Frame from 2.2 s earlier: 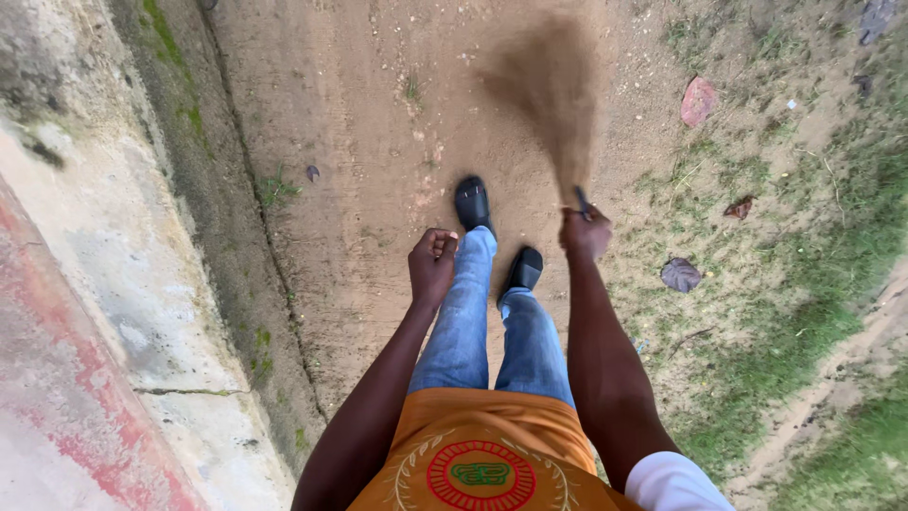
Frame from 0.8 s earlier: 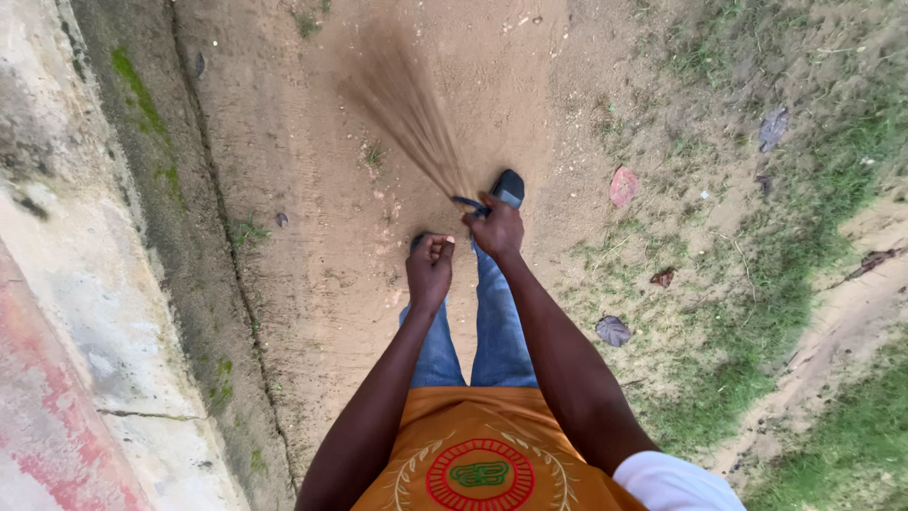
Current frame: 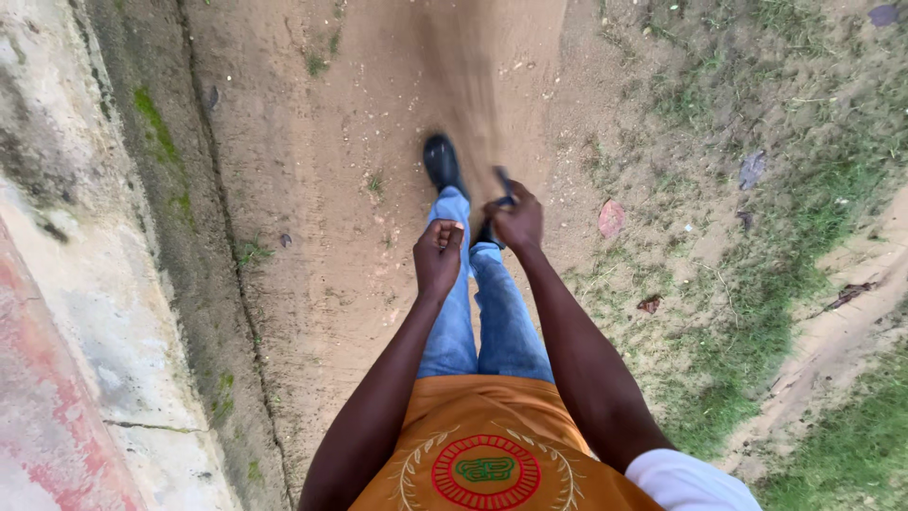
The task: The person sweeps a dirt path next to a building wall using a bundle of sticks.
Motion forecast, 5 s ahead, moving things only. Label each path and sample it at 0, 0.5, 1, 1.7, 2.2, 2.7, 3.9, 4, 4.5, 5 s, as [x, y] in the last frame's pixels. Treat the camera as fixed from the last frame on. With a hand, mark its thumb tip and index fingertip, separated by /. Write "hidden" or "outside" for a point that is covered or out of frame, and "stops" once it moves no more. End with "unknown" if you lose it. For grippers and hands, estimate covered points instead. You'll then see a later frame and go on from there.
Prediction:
brown stick broom: [471, 97] [602, 97] [374, 31] outside outside outside outside outside outside outside
left hand: [460, 227]/[460, 228] [435, 172]/[435, 177] [414, 134]/[413, 135] [424, 104]/[423, 110] [439, 51]/[438, 57] outside outside outside outside outside
right hand: [484, 206]/[502, 177] [576, 173]/[587, 184] [429, 115]/[452, 96] [476, 75]/[491, 63] [613, 32]/[630, 43] outside outside outside outside outside

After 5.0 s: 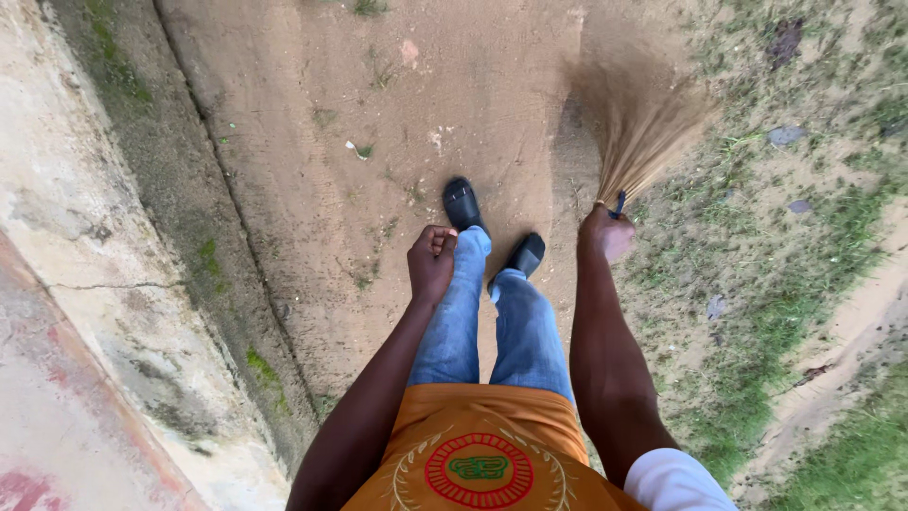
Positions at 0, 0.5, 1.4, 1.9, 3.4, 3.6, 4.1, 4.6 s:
brown stick broom: [630, 142] [407, 98] [444, 28] outside outside outside outside outside
left hand: [453, 234]/[452, 235] [463, 209]/[462, 212] [523, 139]/[519, 143] [547, 95]/[543, 99] outside outside outside outside
right hand: [595, 203]/[606, 217] [472, 169]/[485, 147] [525, 105]/[530, 81] [693, 47]/[696, 63] outside outside outside outside

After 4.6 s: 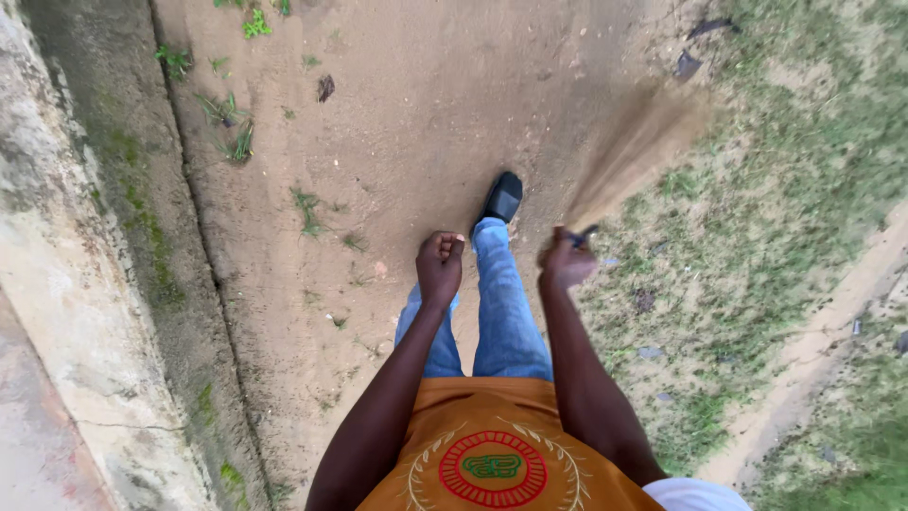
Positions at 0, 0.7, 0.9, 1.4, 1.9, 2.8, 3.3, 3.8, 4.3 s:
brown stick broom: [620, 159] [613, 114] [636, 108] [439, 49] outside outside outside outside outside
left hand: [459, 239]/[458, 238] [461, 211]/[460, 215] [478, 191]/[478, 192] [445, 139]/[444, 142] [450, 71]/[447, 77] [441, 44]/[438, 50] [473, 3]/[470, 8] outside outside
right hand: [561, 229]/[566, 239] [592, 190]/[602, 201] [583, 184]/[586, 198] [495, 122]/[506, 114] [546, 76]/[551, 95] [538, 26]/[555, 42] [588, 15]/[606, 15] outside outside

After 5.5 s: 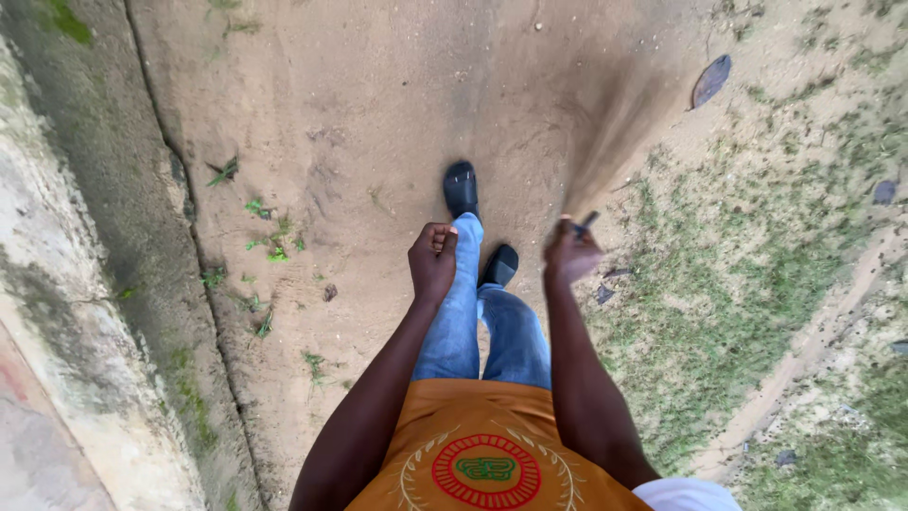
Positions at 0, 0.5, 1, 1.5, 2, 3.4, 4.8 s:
brown stick broom: [606, 139] [488, 83] [528, 41] [554, 3] outside [549, 93] [803, 360]
left hand: [453, 230]/[452, 233] [433, 209]/[432, 211] [441, 195]/[440, 196] [442, 163]/[442, 163] [571, 80]/[564, 89] [584, 110]/[611, 115] [718, 268]/[733, 292]
right hand: [569, 217]/[569, 230] [525, 169]/[529, 172] [520, 154]/[523, 158] [581, 98]/[589, 109] [700, 43]/[691, 68] [577, 292]/[630, 232] outside

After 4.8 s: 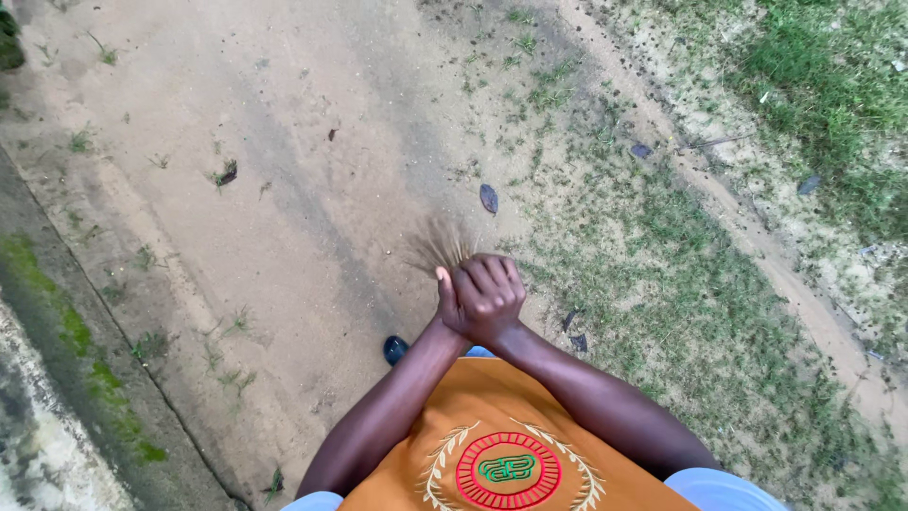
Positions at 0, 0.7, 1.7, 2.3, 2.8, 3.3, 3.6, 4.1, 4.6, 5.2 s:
brown stick broom: [451, 255] [371, 246] [357, 247] [359, 247] [359, 252] [341, 266] [314, 248] [319, 253] [322, 264] [310, 231]
left hand: [464, 257]/[467, 259] [417, 260]/[433, 267] [397, 275]/[419, 281] [403, 261]/[419, 273] [398, 270]/[413, 273] [387, 277]/[395, 277] [400, 306]/[402, 307] [382, 326]/[384, 323] [354, 315]/[358, 314] [346, 270]/[345, 270]
right hand: [442, 273]/[451, 270] [380, 262]/[390, 269] [342, 287]/[358, 287] [362, 272]/[375, 269] [348, 296]/[356, 285] [358, 306]/[372, 277] [401, 343]/[400, 295] [386, 341]/[399, 307] [372, 323]/[387, 305] [368, 267]/[372, 253]

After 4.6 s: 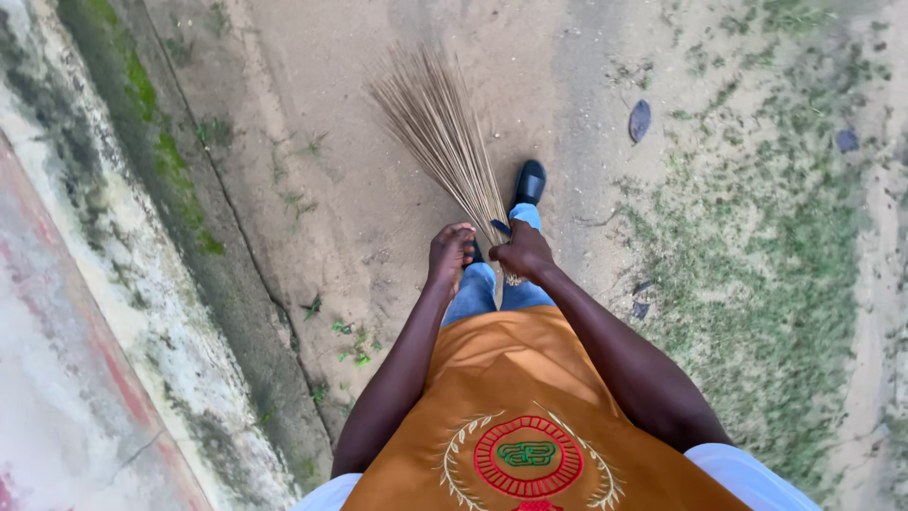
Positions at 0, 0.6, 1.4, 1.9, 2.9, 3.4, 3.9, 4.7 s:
brown stick broom: [457, 159] [445, 98] [349, 87] [541, 15] outside outside outside outside
left hand: [467, 228]/[469, 227] [472, 169]/[469, 167] [403, 139]/[401, 136] [425, 119]/[423, 118] [415, 84]/[413, 84] [407, 61]/[405, 57] [443, 11]/[441, 9] outside
right hand: [492, 255]/[509, 236] [501, 179]/[506, 158] [418, 141]/[420, 119] [524, 84]/[536, 70] [527, 43]/[534, 32] [437, 36]/[428, 22] outside outside

